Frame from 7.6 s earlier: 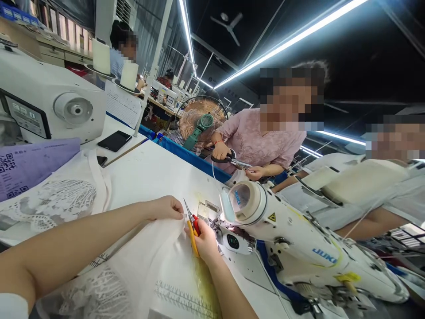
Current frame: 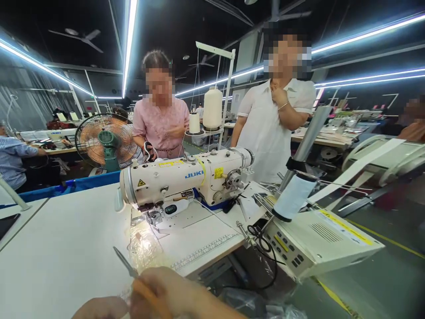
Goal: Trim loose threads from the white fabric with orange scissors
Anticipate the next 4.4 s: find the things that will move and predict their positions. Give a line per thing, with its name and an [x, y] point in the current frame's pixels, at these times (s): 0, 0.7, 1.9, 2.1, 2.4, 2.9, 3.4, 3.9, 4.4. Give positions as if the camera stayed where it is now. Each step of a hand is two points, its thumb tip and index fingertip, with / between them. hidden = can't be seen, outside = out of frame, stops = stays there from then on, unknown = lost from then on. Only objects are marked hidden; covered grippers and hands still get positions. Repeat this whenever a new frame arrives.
orange and red scissors: [139, 284] outside outside outside outside outside outside outside outside
white lace-trimmed fabric piece: [126, 314] hidden outside outside outside outside outside outside outside
right hand: outside/[139, 311] outside outside outside outside outside outside outside outside

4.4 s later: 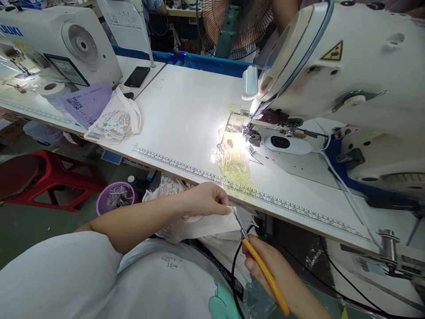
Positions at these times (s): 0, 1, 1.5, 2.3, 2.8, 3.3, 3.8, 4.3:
orange and red scissors: [246, 240] [248, 238] [278, 235] [227, 193] [209, 187] [203, 197] [202, 200] [202, 201]
white lace-trimmed fabric piece: [206, 226] [206, 227] [203, 224] [194, 207] [185, 203] [187, 197] [189, 195] [191, 194]
left hand: [231, 214]/[226, 213] [233, 210]/[228, 216] [232, 209]/[230, 211] [195, 185]/[202, 183] [178, 186]/[189, 183] [174, 199]/[185, 185] [177, 190]/[190, 178] [180, 187]/[191, 178]
right hand: [242, 257]/[248, 261] [241, 249]/[252, 258] [249, 236]/[259, 235] [221, 192]/[233, 202] [212, 187]/[209, 184] [211, 190]/[203, 189] [209, 193]/[201, 186] [206, 195]/[203, 187]

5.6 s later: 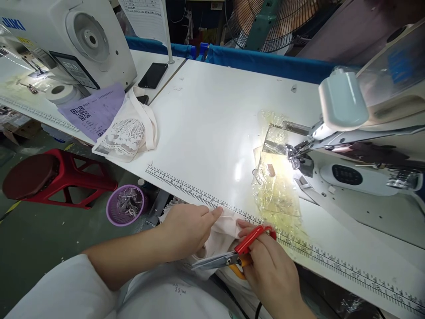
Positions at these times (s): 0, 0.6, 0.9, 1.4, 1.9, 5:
orange and red scissors: [235, 258] [238, 255] [237, 255] [233, 257] [228, 241] [234, 220]
white lace-trimmed fabric piece: [222, 237] [222, 236] [223, 235] [221, 236] [219, 224] [216, 212]
left hand: [202, 228]/[218, 210] [204, 229]/[220, 209] [205, 229]/[220, 210] [203, 230]/[219, 210] [201, 210]/[215, 203] [214, 204]/[213, 201]
right hand: [248, 244]/[237, 240] [248, 244]/[239, 242] [249, 244]/[237, 241] [248, 243]/[237, 241] [240, 240]/[235, 238] [230, 221]/[233, 222]

